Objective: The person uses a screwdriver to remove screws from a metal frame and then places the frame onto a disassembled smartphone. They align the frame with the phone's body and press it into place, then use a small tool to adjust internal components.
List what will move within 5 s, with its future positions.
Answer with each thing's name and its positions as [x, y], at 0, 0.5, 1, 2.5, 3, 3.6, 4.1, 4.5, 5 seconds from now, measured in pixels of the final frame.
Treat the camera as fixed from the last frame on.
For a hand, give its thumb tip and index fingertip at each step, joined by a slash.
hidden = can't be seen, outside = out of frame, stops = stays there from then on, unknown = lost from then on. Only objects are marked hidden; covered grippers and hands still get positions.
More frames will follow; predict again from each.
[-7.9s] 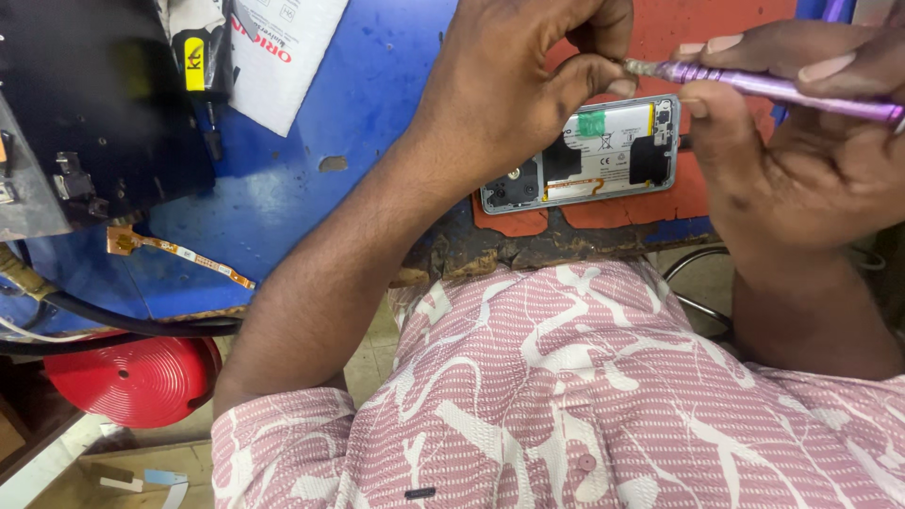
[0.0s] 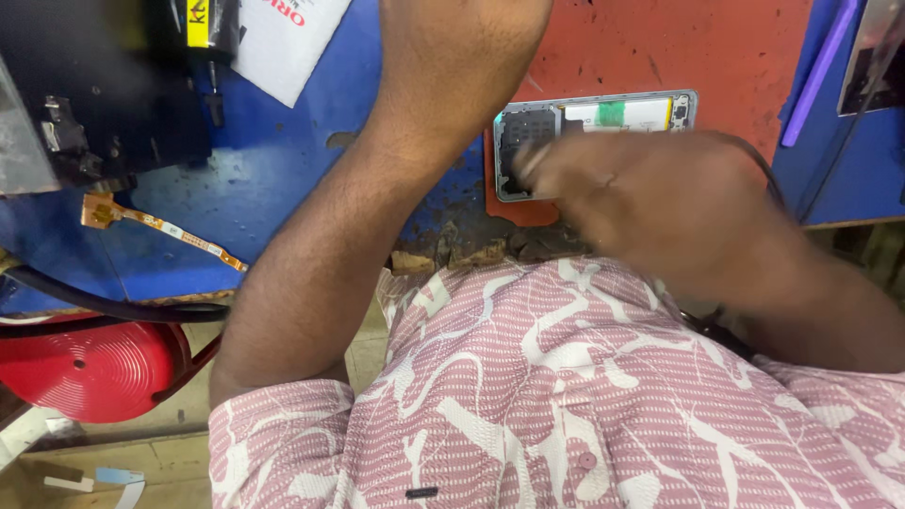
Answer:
purple precision screwdriver: hidden hidden hidden [752, 6] [776, 13] [790, 16] [854, 85] [843, 139] [798, 154]
right hand: [563, 187]/[553, 174] [717, 9]/[720, 12] outside/[756, 6] [751, 24]/[760, 11] [758, 36]/[774, 14] [765, 39]/[765, 23] [837, 92]/[830, 79] [825, 132]/[830, 126] [776, 139]/[839, 132]

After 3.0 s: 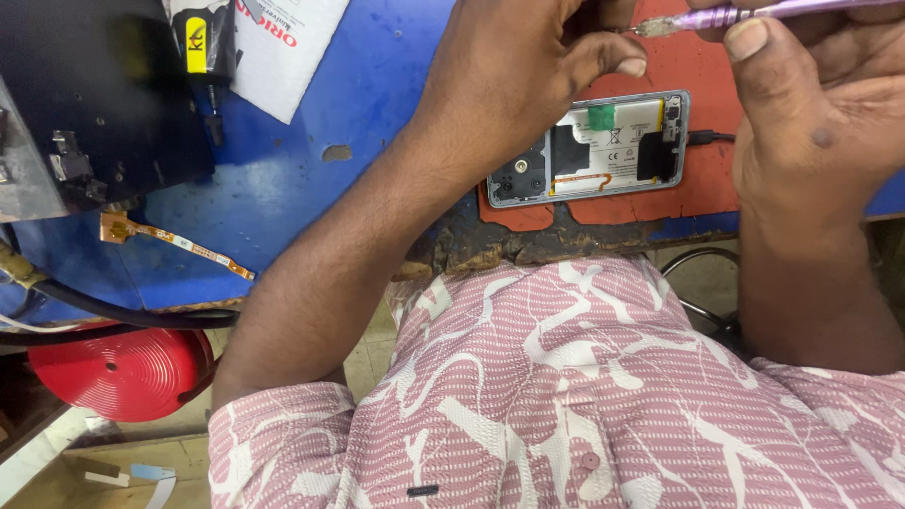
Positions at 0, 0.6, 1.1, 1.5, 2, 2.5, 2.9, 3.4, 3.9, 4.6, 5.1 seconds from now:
purple precision screwdriver: [764, 13] [778, 16] [851, 83] [845, 139] [795, 156] [781, 163] [747, 179] [732, 163] [734, 167] [731, 168] [768, 153]
left hand: [647, 58]/[600, 38] [647, 61]/[593, 40] [634, 51]/[607, 25] [601, 25]/[594, 13] [597, 32]/[584, 24] [601, 35]/[581, 28] [623, 46]/[621, 33] [626, 79]/[626, 61] [652, 125]/[634, 88] [643, 141]/[649, 107] [664, 157]/[642, 107]
right hand: [746, 37]/[762, 13] [754, 39]/[752, 24] [834, 91]/[826, 78] [826, 132]/[831, 125] [774, 140]/[836, 134] [756, 155]/[799, 137] [712, 179]/[764, 167] [700, 169]/[756, 159] [701, 173]/[759, 159] [702, 159]/[769, 144] [719, 151]/[800, 127]

